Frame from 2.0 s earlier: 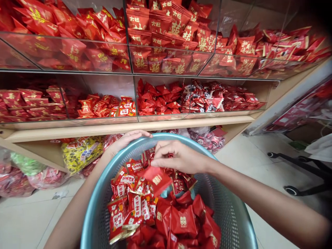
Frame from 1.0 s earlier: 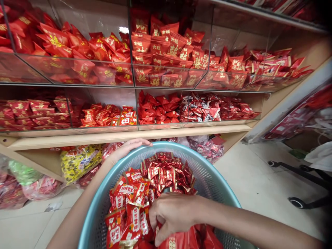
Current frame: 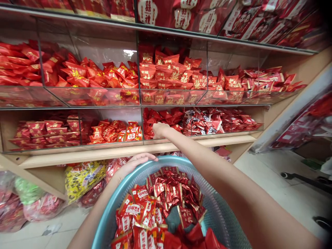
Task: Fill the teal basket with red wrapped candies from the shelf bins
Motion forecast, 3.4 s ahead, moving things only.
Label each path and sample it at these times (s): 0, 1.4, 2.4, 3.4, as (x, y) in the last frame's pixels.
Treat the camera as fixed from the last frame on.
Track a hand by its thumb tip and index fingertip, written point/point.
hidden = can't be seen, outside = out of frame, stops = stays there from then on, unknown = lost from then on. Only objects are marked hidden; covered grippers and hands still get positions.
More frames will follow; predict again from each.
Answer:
left hand: (149, 159)/(155, 159) (151, 167)/(150, 168) (148, 164)/(147, 165) (150, 162)/(150, 165)
right hand: (154, 139)/(154, 132) (164, 161)/(168, 169) (172, 169)/(159, 162) (164, 166)/(169, 173)

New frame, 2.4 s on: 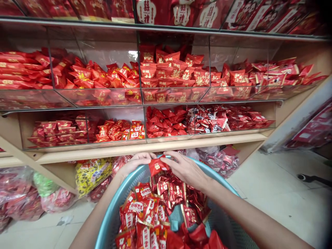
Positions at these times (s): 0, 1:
right hand: (174, 167)/(161, 160) (166, 164)/(171, 171)

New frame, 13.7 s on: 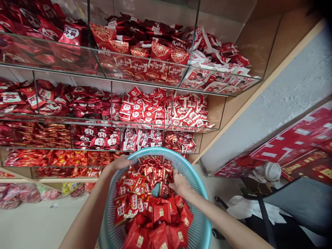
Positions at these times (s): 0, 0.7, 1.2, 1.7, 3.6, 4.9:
right hand: (172, 184)/(174, 175) (175, 174)/(174, 168) (159, 159)/(158, 156) (167, 193)/(165, 187) (146, 163)/(141, 160) (183, 148)/(183, 148)

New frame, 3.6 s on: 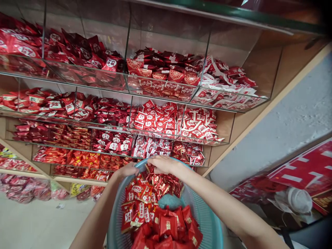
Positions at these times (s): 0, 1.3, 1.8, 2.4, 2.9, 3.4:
right hand: (156, 170)/(151, 166) (192, 159)/(192, 159) (186, 158)/(189, 159) (195, 156)/(198, 158) (171, 160)/(171, 161) (166, 160)/(167, 162)

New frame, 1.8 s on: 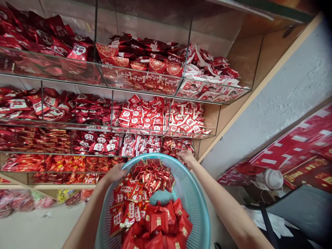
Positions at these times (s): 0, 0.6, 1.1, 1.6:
right hand: (176, 153)/(178, 154) (184, 150)/(187, 152) (160, 157)/(160, 158) (155, 157)/(157, 159)

